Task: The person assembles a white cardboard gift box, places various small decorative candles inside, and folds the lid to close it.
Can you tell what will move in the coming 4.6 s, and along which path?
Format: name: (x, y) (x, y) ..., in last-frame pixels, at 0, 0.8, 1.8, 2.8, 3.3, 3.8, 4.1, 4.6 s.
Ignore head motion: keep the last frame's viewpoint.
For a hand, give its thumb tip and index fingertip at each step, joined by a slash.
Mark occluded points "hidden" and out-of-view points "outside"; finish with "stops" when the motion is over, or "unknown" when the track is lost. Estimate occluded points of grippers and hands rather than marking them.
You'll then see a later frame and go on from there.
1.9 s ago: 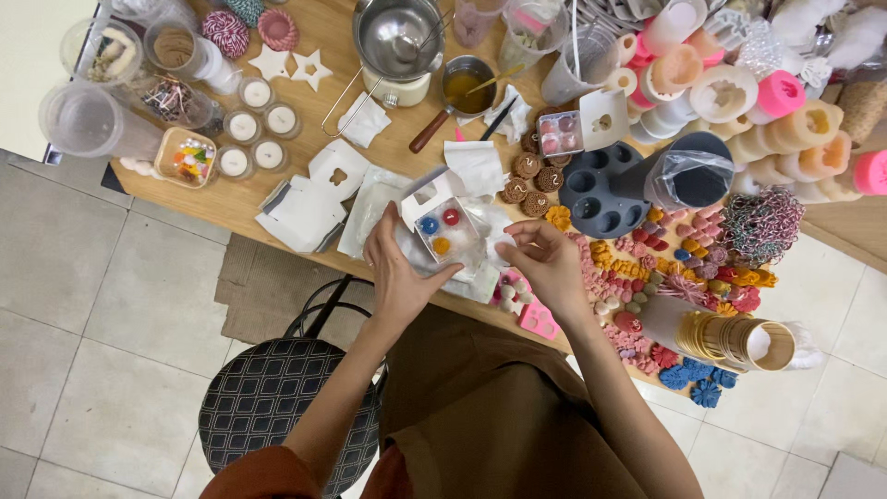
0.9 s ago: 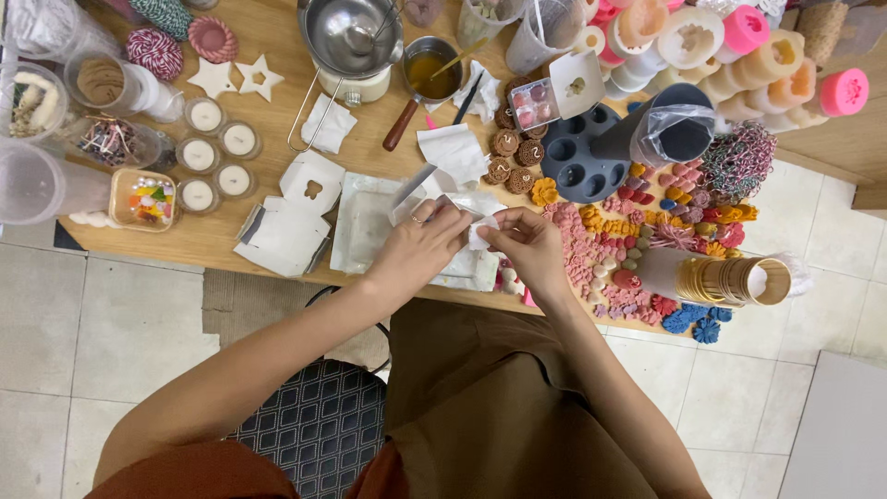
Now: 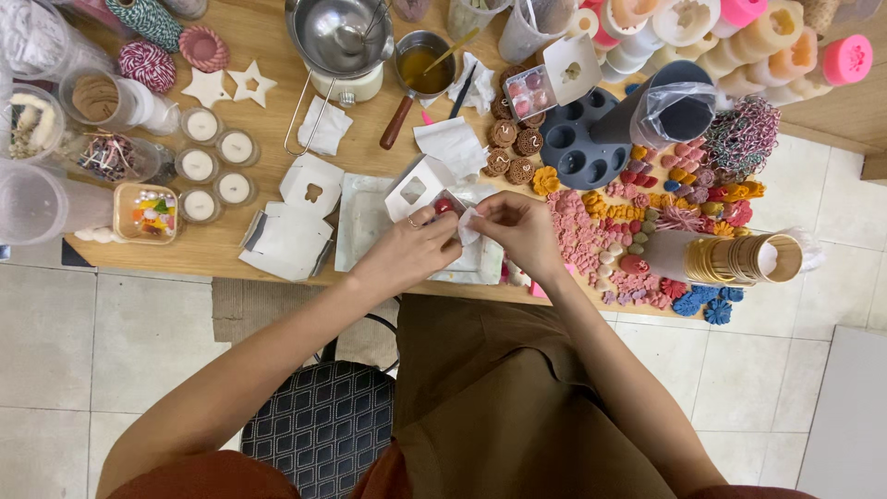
white cotton padding piece: (468, 226) (467, 221) (464, 223) (450, 235) (450, 235) (450, 235) hidden hidden
small mauve candle: hidden hidden hidden hidden hidden (558, 240) (455, 236) (446, 242)
left hand: (437, 250)/(445, 243) (436, 247)/(452, 236) (423, 255)/(432, 251) (484, 308)/(504, 288) (547, 332)/(566, 307) (460, 302)/(439, 286) (451, 280)/(442, 267) (449, 275)/(439, 259)
right hand: (474, 221)/(477, 215) (467, 222)/(476, 193) (463, 245)/(471, 239) (692, 173)/(699, 165) (632, 172)/(642, 170) (574, 234)/(569, 225) (468, 233)/(464, 224) (451, 242)/(448, 235)

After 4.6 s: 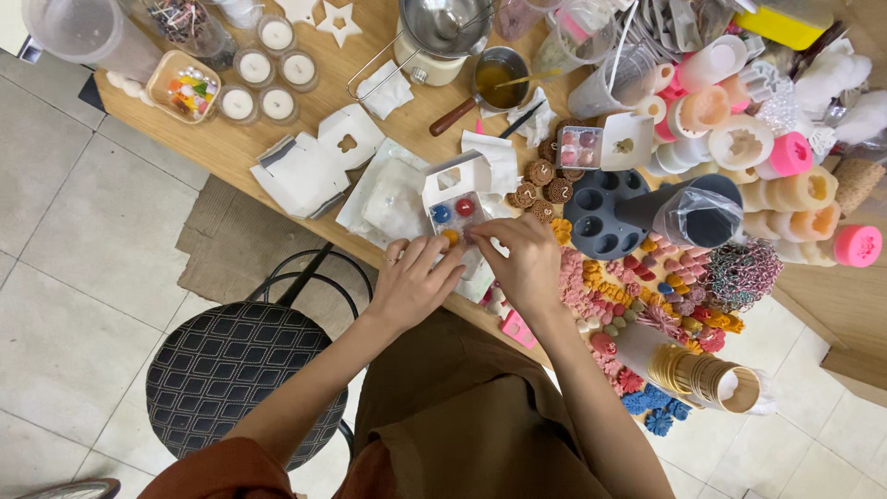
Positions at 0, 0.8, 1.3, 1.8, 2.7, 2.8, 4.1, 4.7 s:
white gift box with square window: (456, 198) (452, 206) (451, 209) (469, 234) (598, 275) (592, 262) (575, 201) (580, 189)
small mauve candle: (471, 236) (467, 234) (465, 235) (481, 255) (560, 294) (550, 277) (540, 202) (544, 183)
left hand: (458, 269)/(456, 249) (451, 257)/(403, 186) (449, 261)/(415, 196) (463, 280)/(436, 231) (543, 282)/(584, 246) (537, 264)/(582, 236) (531, 187)/(535, 178) (458, 147)/(460, 132)
right hand: (476, 238)/(476, 230) (533, 247)/(530, 234) (514, 282)/(512, 265) (538, 322)/(537, 302) (601, 299)/(593, 281) (597, 279)/(582, 270) (579, 214)/(566, 218) (564, 273)/(566, 270)

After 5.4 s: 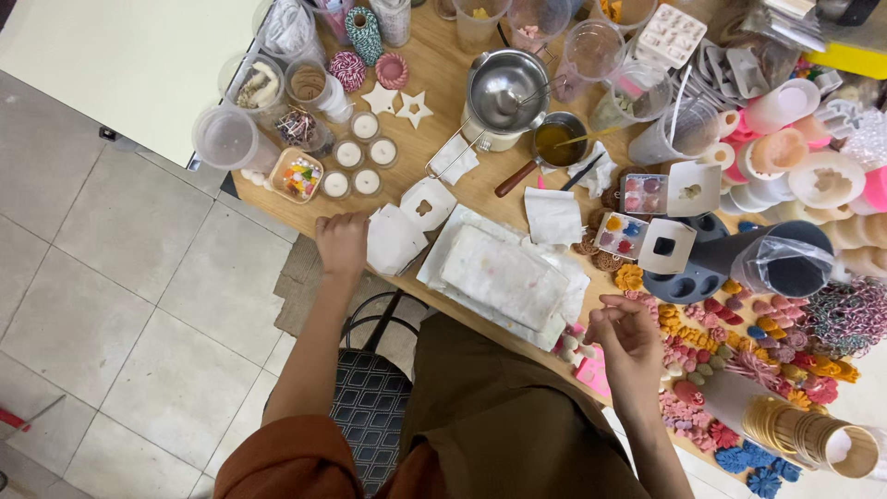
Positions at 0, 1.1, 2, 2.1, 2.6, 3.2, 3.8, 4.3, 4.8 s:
white gift box with butterfly window: (401, 231) (401, 227) (390, 224) (387, 222) (349, 207) (583, 280) (644, 313) (632, 283) (636, 302)
left hand: (365, 222)/(362, 224) (371, 222)/(362, 220) (361, 220)/(347, 203) (352, 216)/(338, 199) (298, 201)/(300, 183) (555, 259)/(553, 224) (661, 405)/(678, 277) (669, 370)/(675, 255) (665, 394)/(679, 271)
right hand: (596, 318)/(602, 301) (592, 317)/(587, 313) (415, 283)/(391, 258) (417, 286)/(408, 262) (420, 287)/(409, 265) (573, 355)/(664, 281) (665, 384)/(710, 349) (701, 366)/(709, 326) (696, 361)/(701, 327)

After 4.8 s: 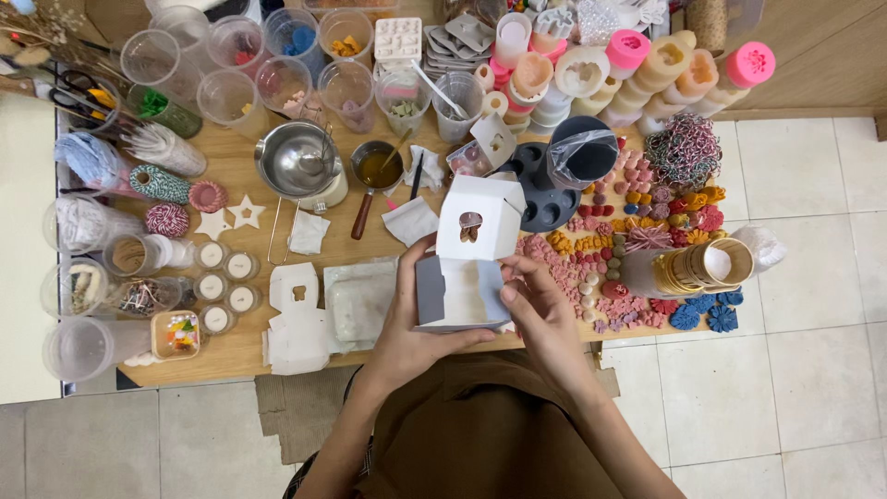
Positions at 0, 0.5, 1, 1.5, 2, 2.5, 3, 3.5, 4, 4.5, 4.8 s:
white gift box with butterfly window: (467, 266) (484, 278) (511, 277) (501, 274) (473, 274) (490, 256) (471, 277) (475, 286) stops
left hand: (489, 336)/(434, 236) (502, 346)/(457, 242) (482, 308)/(467, 244) (470, 287)/(468, 249) (464, 294)/(450, 262) (471, 284)/(462, 252) (464, 280)/(455, 280) (472, 272)/(455, 268) (472, 276)/(462, 288) (469, 280)/(458, 297) (472, 288)/(456, 301)
right hand: (506, 290)/(503, 259) (490, 311)/(486, 282) (524, 305)/(521, 283) (519, 302)/(522, 252) (492, 300)/(505, 264) (510, 274)/(517, 252) (502, 290)/(508, 262) (481, 292)/(511, 265) (485, 282)/(506, 261) (480, 286)/(503, 255) (475, 291)/(495, 259)

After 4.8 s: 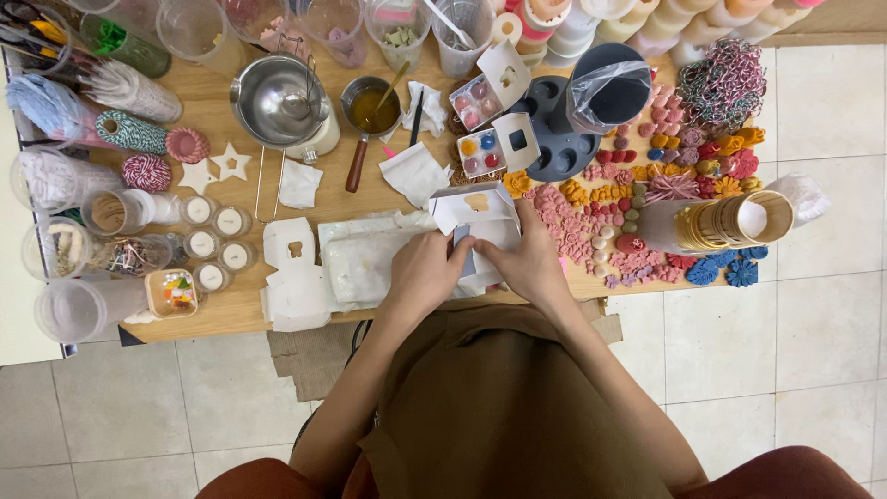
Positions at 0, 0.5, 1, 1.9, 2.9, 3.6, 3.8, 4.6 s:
white gift box with butterfly window: (475, 234) (482, 227) (493, 213) (489, 200) (453, 207) (504, 232) (509, 231) (675, 242)
left hand: (471, 239)/(454, 252) (492, 273)/(447, 216) (503, 274)/(443, 184) (425, 227)/(436, 202) (443, 237)/(438, 194) (506, 299)/(492, 230) (515, 301)/(505, 226) (688, 303)/(659, 252)
right hand: (475, 243)/(498, 207) (490, 230)/(504, 193) (479, 244)/(494, 203) (502, 207)/(499, 182) (503, 203)/(487, 189) (521, 211)/(535, 183) (629, 242)/(631, 220) (756, 237)/(758, 223)

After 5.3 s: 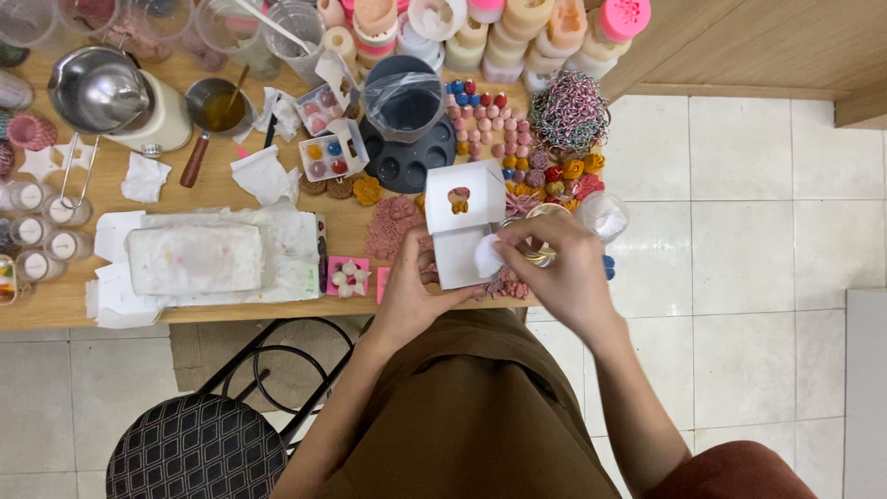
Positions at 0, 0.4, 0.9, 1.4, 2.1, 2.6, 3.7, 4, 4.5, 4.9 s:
white gift box with butterfly window: (466, 229) (442, 240) (413, 256) (371, 246) (365, 237) (346, 290) (383, 299) (388, 262) (361, 251) (358, 254)
white cotton padding piece: (488, 256) (431, 268) (399, 288) (380, 270) (383, 255) (369, 300) (404, 310) (408, 278) (381, 268) (375, 271)
small green candle: hidden hidden hidden hidden hidden hidden (479, 174) (464, 186) (514, 152) (482, 176)
left hand: (478, 291)/(443, 233) (451, 300)/(409, 232) (424, 315)/(367, 237) (398, 298)/(355, 252) (409, 275)/(353, 248) (404, 310)/(334, 307) (433, 316)/(368, 315) (437, 292)/(372, 280) (408, 281)/(347, 267) (403, 283)/(343, 268)
right hand: (506, 249)/(508, 237) (431, 254)/(442, 244) (404, 268)/(419, 264) (422, 312)/(431, 307) (601, 144)/(604, 126) (486, 178)/(475, 173) (479, 201)/(472, 184) (479, 194)/(459, 174) (518, 167)/(511, 144) (489, 183)/(483, 169)

